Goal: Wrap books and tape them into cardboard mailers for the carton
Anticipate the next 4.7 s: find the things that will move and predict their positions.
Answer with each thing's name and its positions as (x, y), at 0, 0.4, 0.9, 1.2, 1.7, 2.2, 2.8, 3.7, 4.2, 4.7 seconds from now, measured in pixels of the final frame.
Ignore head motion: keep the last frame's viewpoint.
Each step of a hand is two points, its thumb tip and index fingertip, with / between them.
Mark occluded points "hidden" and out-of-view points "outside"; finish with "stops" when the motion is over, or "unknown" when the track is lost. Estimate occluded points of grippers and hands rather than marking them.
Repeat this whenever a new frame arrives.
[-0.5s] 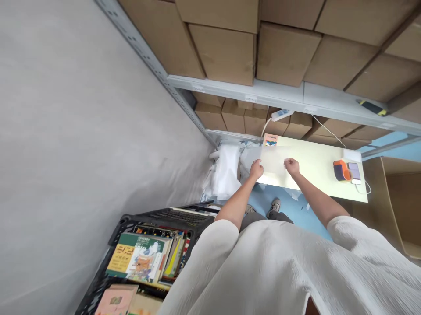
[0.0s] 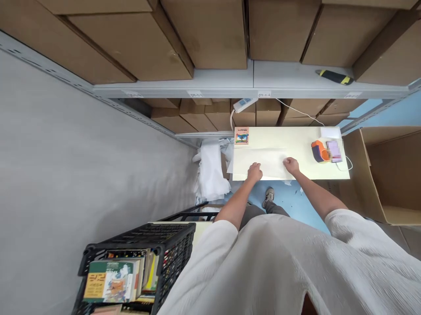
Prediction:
small pink book: (242, 136) (242, 136) (242, 136) (242, 136) (242, 136) (240, 136) (241, 133) (270, 159) stops
left hand: (259, 172)/(261, 165) (265, 173)/(266, 169) (262, 170)/(264, 165) (250, 160)/(253, 156) (243, 159)/(242, 147) (245, 161)/(244, 147) (245, 160)/(242, 145) (261, 168)/(262, 159) (265, 174)/(266, 163) (264, 173)/(266, 165)
right hand: (284, 162)/(285, 163) (287, 161)/(287, 157) (278, 169)/(276, 166) (273, 164)/(271, 162) (255, 151)/(254, 150) (248, 143)/(249, 141) (247, 141)/(247, 142) (275, 165)/(275, 168) (282, 168)/(284, 164) (283, 166)/(286, 163)

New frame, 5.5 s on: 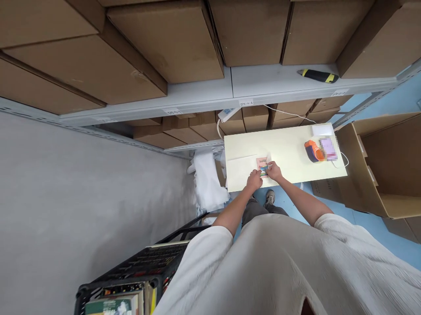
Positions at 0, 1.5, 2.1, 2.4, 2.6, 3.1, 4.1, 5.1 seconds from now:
white foam wrapping sheet: (249, 169) (249, 167) (248, 168) (249, 168) (249, 167) (259, 165) (256, 162) (244, 158)
small pink book: (263, 166) (258, 166) (250, 167) (250, 168) (249, 167) (260, 164) (256, 162) (243, 158)
left hand: (259, 179)/(262, 172) (265, 173)/(262, 167) (245, 174)/(246, 168) (244, 173)/(243, 165) (244, 174)/(244, 166) (257, 172)/(257, 165) (249, 165)/(247, 161) (243, 168)/(243, 160)
right hand: (268, 171)/(268, 165) (262, 161)/(263, 167) (258, 170)/(257, 168) (258, 171)/(257, 167) (257, 171)/(257, 167) (268, 166)/(269, 162) unknown

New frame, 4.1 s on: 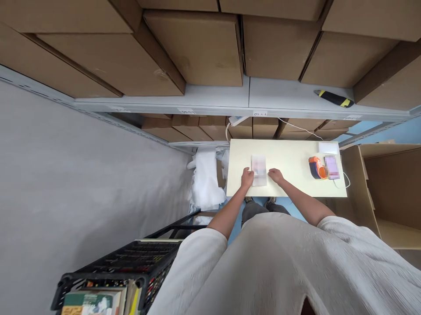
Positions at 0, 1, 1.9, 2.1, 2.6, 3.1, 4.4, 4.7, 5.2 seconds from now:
white foam wrapping sheet: (259, 171) (249, 165) (238, 156) stops
small pink book: (259, 171) (249, 165) (238, 154) stops
left hand: (252, 172)/(250, 168) (245, 174)/(246, 166) (237, 170)/(239, 161) (237, 170)/(239, 161) (238, 174)/(238, 164) (245, 196)/(242, 186) outside outside outside

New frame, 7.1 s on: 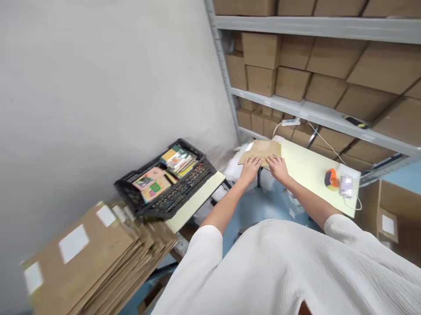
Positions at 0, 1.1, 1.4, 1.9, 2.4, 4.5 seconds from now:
cardboard mailer box with white labels: (262, 153) (294, 158) (293, 160) (293, 162) (292, 162) (293, 166)
left hand: (257, 167)/(264, 161) (283, 164)/(286, 166) (282, 164)/(285, 166) (285, 166)/(286, 166) (285, 171)/(284, 169) (282, 157)/(281, 155)
right hand: (269, 165)/(264, 158) (291, 171)/(294, 166) (296, 167)/(299, 164) (303, 162)/(303, 159) (303, 161)/(303, 157) (308, 171)/(313, 170)

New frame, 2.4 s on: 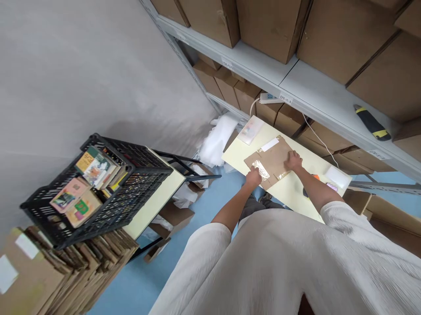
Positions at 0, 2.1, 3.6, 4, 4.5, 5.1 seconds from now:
left hand: (259, 176)/(259, 171) (258, 155)/(258, 150) (264, 135)/(266, 137) (264, 142)/(261, 140) (264, 154)/(266, 146) (266, 153)/(268, 148)
right hand: (285, 161)/(287, 155) (287, 178)/(294, 175) (291, 166)/(294, 166) (293, 158)/(294, 166) (291, 163)/(289, 161) (283, 168)/(288, 162)

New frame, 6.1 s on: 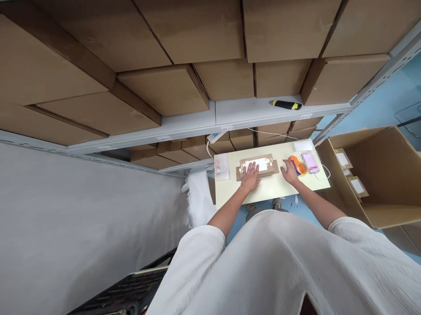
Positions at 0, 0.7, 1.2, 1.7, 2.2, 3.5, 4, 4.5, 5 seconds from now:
orange and blue tape dispenser: (297, 165) (295, 165) (284, 156) (257, 157) (265, 160) (261, 160) stops
left hand: (261, 178)/(260, 164) (259, 172)/(259, 166) (252, 173)/(254, 169) (247, 174)/(252, 171) (248, 159)/(247, 157) (233, 169)/(228, 166) (243, 168)/(238, 163) (245, 171)/(243, 158) (250, 173)/(247, 157)
right hand: (280, 166)/(281, 159) (292, 172)/(292, 168) (290, 158)/(292, 155) (257, 166)/(262, 157) (267, 169)/(268, 159) (264, 166)/(268, 160) (265, 166)/(269, 160) (266, 166)/(267, 159) (270, 166)/(269, 160)

